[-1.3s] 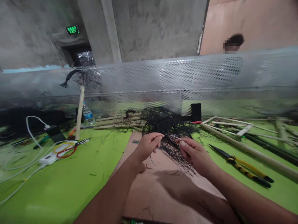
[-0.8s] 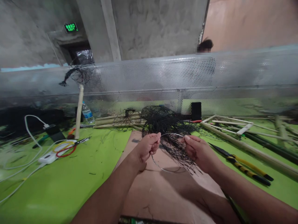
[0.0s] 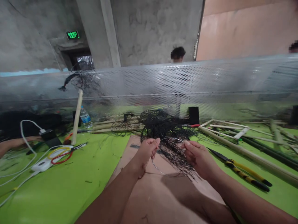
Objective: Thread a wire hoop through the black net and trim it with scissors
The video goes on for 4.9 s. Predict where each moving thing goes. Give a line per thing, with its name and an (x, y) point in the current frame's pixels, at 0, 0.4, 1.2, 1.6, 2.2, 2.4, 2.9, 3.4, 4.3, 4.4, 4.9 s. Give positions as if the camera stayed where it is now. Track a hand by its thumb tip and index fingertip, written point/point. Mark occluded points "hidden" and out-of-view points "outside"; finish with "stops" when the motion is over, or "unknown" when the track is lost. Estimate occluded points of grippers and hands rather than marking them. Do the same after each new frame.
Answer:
thin silver wire hoop: (169, 156) (168, 156) (165, 151) (164, 166) (165, 164) (165, 165) (166, 151) (167, 158) (172, 167) (173, 168) (173, 170)
left hand: (159, 139)/(156, 149) (159, 138)/(155, 147) (152, 135)/(151, 135) (160, 141)/(162, 145) (159, 139)/(161, 145) (159, 139)/(160, 146) (152, 134)/(153, 140) (161, 140)/(161, 138) (165, 147)/(169, 144) stops
right hand: (185, 142)/(183, 148) (185, 142)/(183, 148) (182, 146)/(179, 146) (181, 148)/(178, 148) (182, 146)/(178, 148) (180, 147)/(177, 149) (183, 142)/(179, 142) (182, 147)/(178, 139) (182, 149)/(176, 144) stops

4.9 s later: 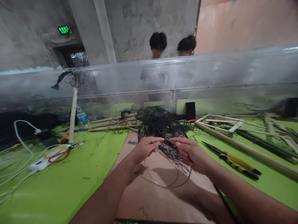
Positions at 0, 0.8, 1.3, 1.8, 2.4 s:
thin silver wire hoop: (168, 164) (168, 146) (167, 146) (164, 141) (164, 143)
left hand: (161, 144)/(165, 141) (154, 136)/(156, 140) (153, 135)/(156, 138) (148, 132)/(149, 134) (149, 133)/(151, 133)
right hand: (176, 144)/(171, 140) (185, 134)/(183, 136) (184, 134)/(182, 134) (181, 138)/(176, 137) (178, 139)/(175, 138)

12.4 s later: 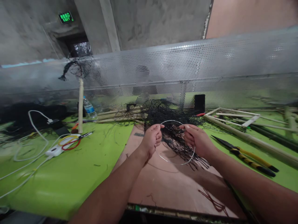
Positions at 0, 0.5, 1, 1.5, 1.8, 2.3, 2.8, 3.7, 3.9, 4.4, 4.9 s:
thin silver wire hoop: (176, 142) (167, 130) (168, 133) (167, 133) (166, 132) (175, 145) (171, 150) (168, 152) (169, 150) (167, 132) (167, 137)
left hand: (161, 126)/(164, 128) (151, 122)/(154, 123) (151, 120)/(154, 122) (150, 121)/(152, 123) (149, 120)/(151, 123) (160, 127)/(161, 130) (165, 130)/(166, 134) (166, 132)/(160, 137) (166, 131)/(160, 137) (151, 121)/(153, 126) (156, 122)/(158, 121)
right hand: (185, 126)/(181, 129) (185, 127)/(179, 126) (187, 125)/(180, 126) (186, 126)/(185, 131) (185, 127)/(183, 132) (186, 126)/(180, 129) (180, 131)/(176, 133) (176, 134)/(173, 138) (176, 133)/(173, 137) (184, 127)/(180, 128) (183, 127)/(180, 127)

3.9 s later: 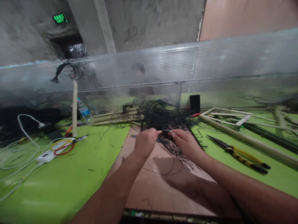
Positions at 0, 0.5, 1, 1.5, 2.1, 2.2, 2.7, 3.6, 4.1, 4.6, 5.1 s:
thin silver wire hoop: (164, 152) (162, 134) (163, 139) (164, 136) (162, 137) (162, 139) (163, 137) (163, 132) (162, 130) (160, 140) (161, 141)
left hand: (161, 132)/(156, 139) (146, 122)/(148, 128) (151, 124)/(153, 123) (149, 123)/(151, 121) (146, 122)/(148, 123) (148, 123)/(150, 125) (150, 124)/(151, 128) (146, 122)/(149, 124) (144, 121)/(147, 126) (152, 127)/(155, 128) (153, 128)/(158, 126)
right hand: (171, 134)/(169, 138) (179, 128)/(175, 129) (178, 128)/(175, 128) (179, 128)/(175, 125) (178, 129)/(174, 128) (178, 130)/(174, 129) (177, 131)/(172, 130) (180, 128)/(175, 126) (178, 130)/(173, 125) (174, 135)/(169, 134) (173, 138)/(173, 145)

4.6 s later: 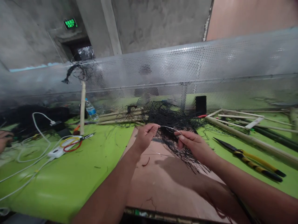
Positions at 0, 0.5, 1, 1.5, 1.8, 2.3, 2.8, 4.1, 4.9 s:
thin silver wire hoop: (165, 141) (167, 142) (170, 131) (168, 143) (173, 134) (168, 154) (169, 160) (174, 146) (174, 147)
left hand: (157, 127)/(160, 128) (159, 128)/(163, 126) (153, 125)/(156, 123) (158, 127)/(159, 126) (155, 126)/(158, 128) (165, 135)/(168, 132) (169, 139)/(174, 136) (162, 130)/(165, 133) (164, 131)/(166, 134)
right hand: (180, 136)/(175, 134) (179, 139)/(178, 146) (186, 130)/(183, 134) (183, 132)/(180, 134) (188, 127)/(187, 129) (180, 135)/(176, 133) (178, 139)/(173, 138) (186, 129)/(182, 129) (185, 129)/(182, 130)

